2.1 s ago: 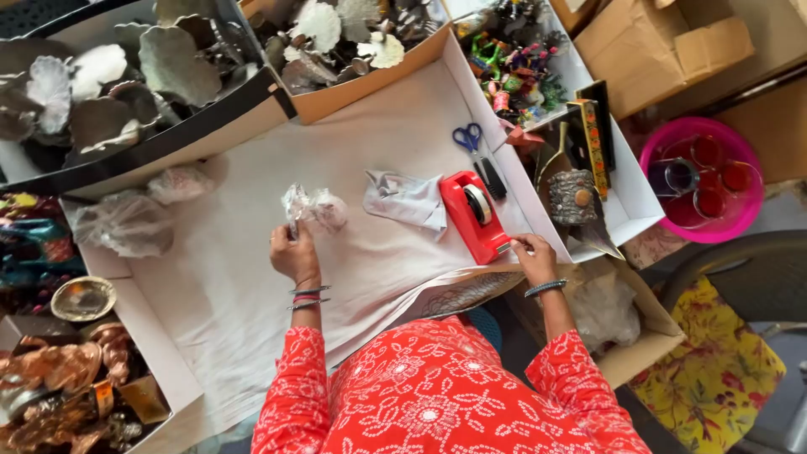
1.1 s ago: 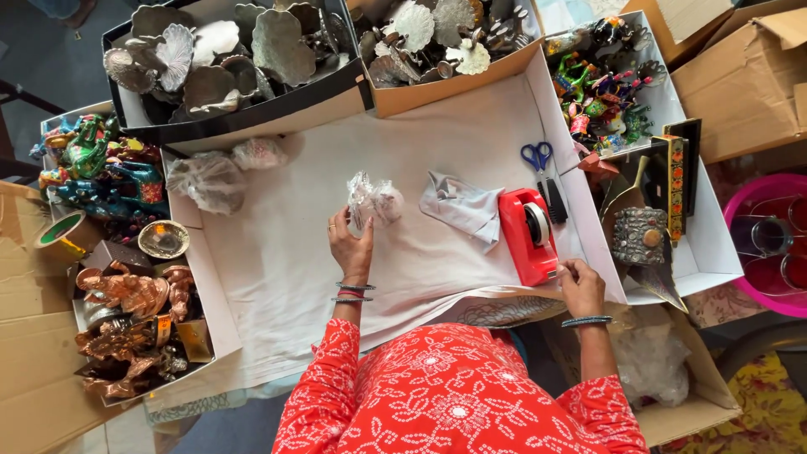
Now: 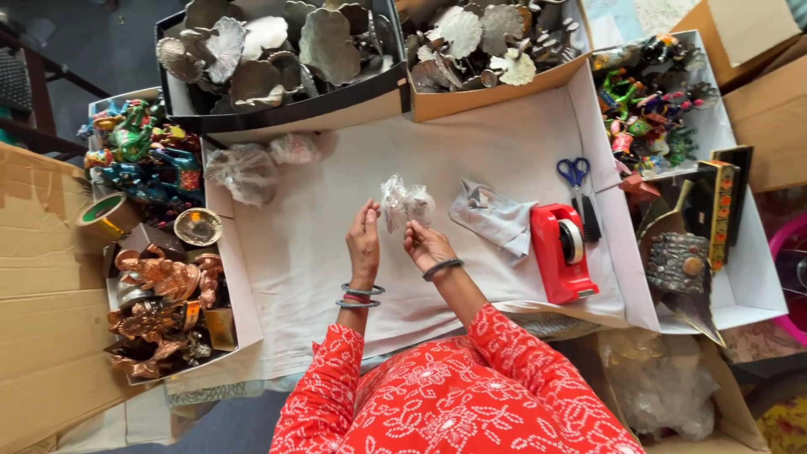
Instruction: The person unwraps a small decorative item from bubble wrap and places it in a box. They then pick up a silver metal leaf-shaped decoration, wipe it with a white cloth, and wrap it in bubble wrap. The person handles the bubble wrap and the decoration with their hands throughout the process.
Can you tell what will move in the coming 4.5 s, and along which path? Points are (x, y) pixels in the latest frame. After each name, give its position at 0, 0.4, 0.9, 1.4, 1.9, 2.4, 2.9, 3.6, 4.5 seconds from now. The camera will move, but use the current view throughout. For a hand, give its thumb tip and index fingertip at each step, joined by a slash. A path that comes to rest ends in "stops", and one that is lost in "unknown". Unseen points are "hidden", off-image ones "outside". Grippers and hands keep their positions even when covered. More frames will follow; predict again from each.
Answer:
left hand: (370, 212)/(370, 199) (376, 212)/(380, 201) (385, 213)/(383, 200) (389, 221)/(380, 200) (395, 229)/(396, 230) (397, 229)/(395, 231) (398, 228)/(394, 230) (380, 217)/(382, 216) (383, 213)/(380, 194)
right hand: (415, 221)/(411, 223) (407, 207)/(405, 209) (394, 204)/(396, 212) (419, 225)/(416, 217) (423, 233)/(418, 221) (423, 239)/(424, 220) (407, 241)/(413, 228) (417, 219)/(415, 221) (393, 204)/(395, 210)

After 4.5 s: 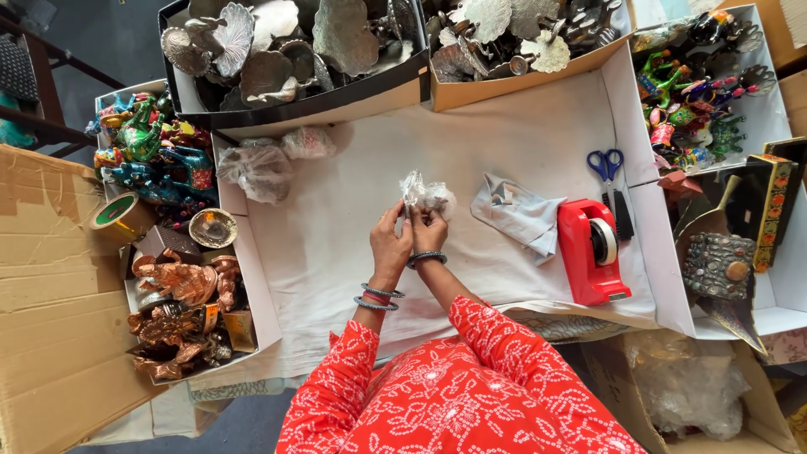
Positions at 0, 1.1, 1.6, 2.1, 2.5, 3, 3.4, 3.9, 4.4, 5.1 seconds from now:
left hand: (406, 219)/(403, 199) (404, 209)/(397, 195) (406, 210)/(380, 183) (377, 226)/(378, 226) (401, 208)/(396, 202) (399, 209)/(399, 201) (393, 232)/(389, 229) (421, 233)/(412, 214) (430, 231)/(418, 211) (433, 223)/(427, 212)
right hand: (414, 205)/(416, 211) (420, 218)/(412, 208) (450, 245)/(443, 244) (471, 240)/(467, 243) (478, 215)/(477, 219) (459, 225)/(432, 202) (449, 223)/(431, 199) (439, 226)/(427, 209) (436, 226)/(428, 208) (449, 230)/(433, 197)

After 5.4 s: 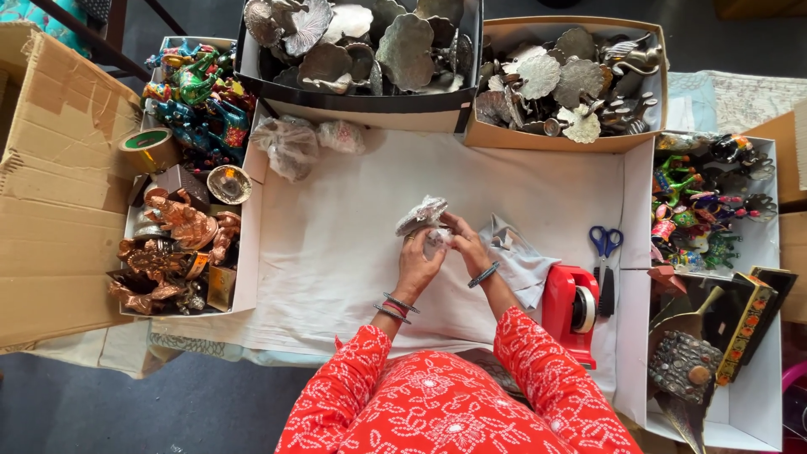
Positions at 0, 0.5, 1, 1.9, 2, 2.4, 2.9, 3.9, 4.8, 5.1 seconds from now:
right hand: (453, 239)/(444, 210) (447, 237)/(436, 224) (445, 237)/(433, 226) (456, 224)/(445, 206) (450, 219)/(445, 205) (435, 214)/(435, 215) (433, 211)/(440, 211) (597, 344)/(600, 341) (589, 371)/(591, 369) (609, 388)/(610, 386)

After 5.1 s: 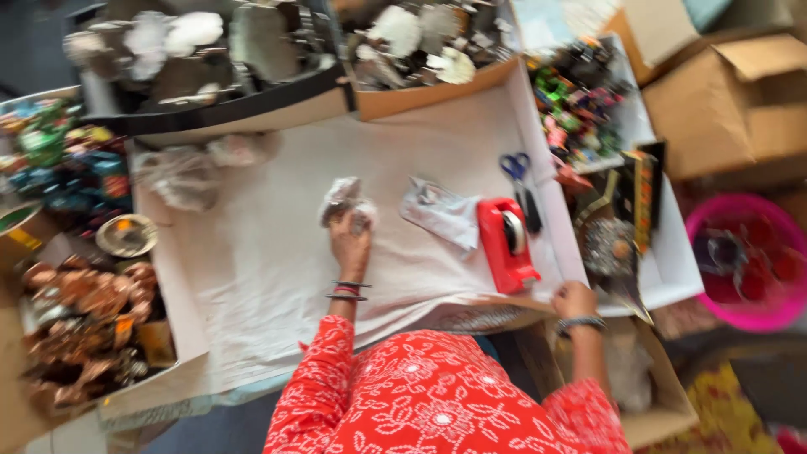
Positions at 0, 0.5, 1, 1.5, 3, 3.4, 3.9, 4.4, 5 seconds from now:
right hand: (556, 297)/(556, 295) (380, 193)/(380, 191) (349, 195)/(346, 193) (342, 196)/(344, 191) (351, 198)/(358, 159) (394, 177)/(399, 169) (358, 190)/(355, 153) (346, 198)/(344, 186) (486, 228)/(488, 221)

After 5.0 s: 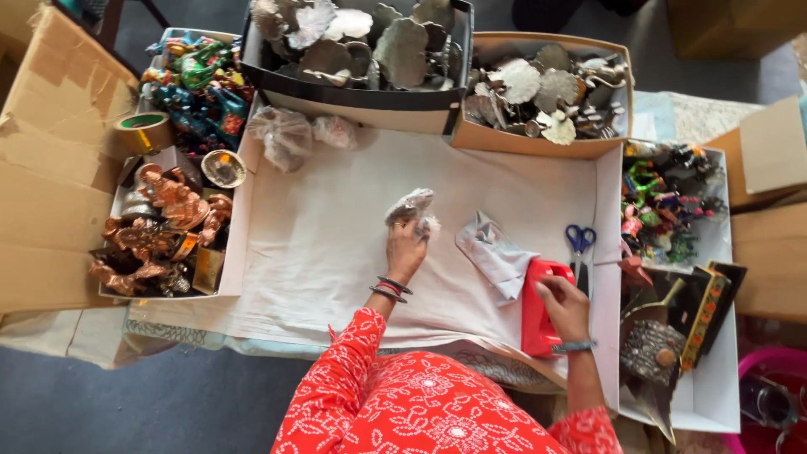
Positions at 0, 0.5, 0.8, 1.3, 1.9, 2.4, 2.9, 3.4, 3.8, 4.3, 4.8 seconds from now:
bubble-wrapped silver decoration: (412, 212) (409, 213) (415, 215) (416, 215) (413, 219) (427, 219) (431, 218) (430, 219) (431, 218) (429, 220) (424, 215)
left hand: (428, 235)/(419, 221) (425, 235)/(414, 219) (431, 237)/(422, 226) (432, 237)/(425, 225) (429, 238)/(421, 226) (432, 246)/(429, 232) (436, 243)/(435, 230) (438, 243)/(436, 229) (438, 243)/(436, 229) (436, 244)/(432, 229) (391, 263)/(388, 252)
right hand: (539, 285)/(542, 280) (585, 353)/(587, 350) (571, 343)/(575, 338) (576, 354)/(573, 355) (578, 381)/(583, 385) (465, 231)/(465, 237) (443, 218)/(445, 222) (438, 226)/(447, 230) (438, 224)/(443, 232) (468, 239)/(465, 242) (451, 210)/(450, 184)

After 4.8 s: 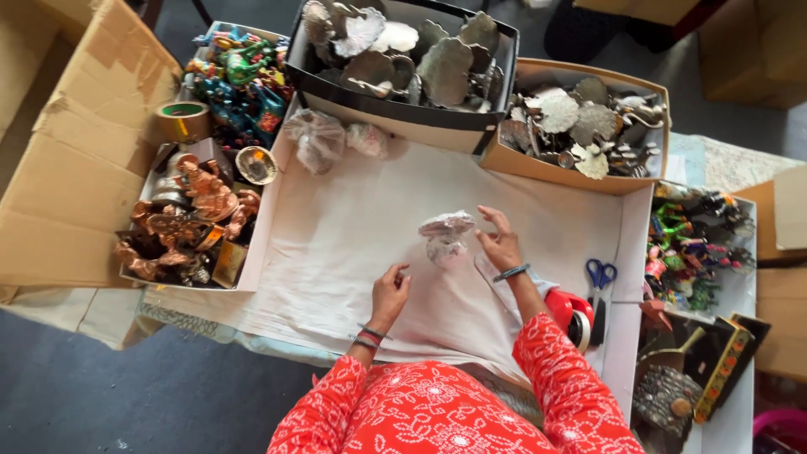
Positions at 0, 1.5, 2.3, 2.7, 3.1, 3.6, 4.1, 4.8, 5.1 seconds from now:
bubble-wrapped silver decoration: (448, 233) (354, 158) (352, 151) (354, 152) (349, 151) (351, 150) (357, 146) (357, 146) (361, 157)
left hand: (410, 277)/(408, 266) (357, 272)/(361, 278) (353, 270)/(357, 277) (351, 270)/(356, 276) (350, 270)/(354, 276) (352, 269)/(357, 275) (378, 276)/(380, 277) (379, 228)/(376, 223) (374, 180)/(346, 165)
right hand: (476, 232)/(479, 206) (365, 149)/(372, 147) (361, 139)/(367, 133) (389, 163)/(392, 142) (350, 183)/(362, 175) (357, 186)/(364, 169) (475, 326)/(476, 328) (542, 370)/(541, 373) (531, 382)/(529, 386)

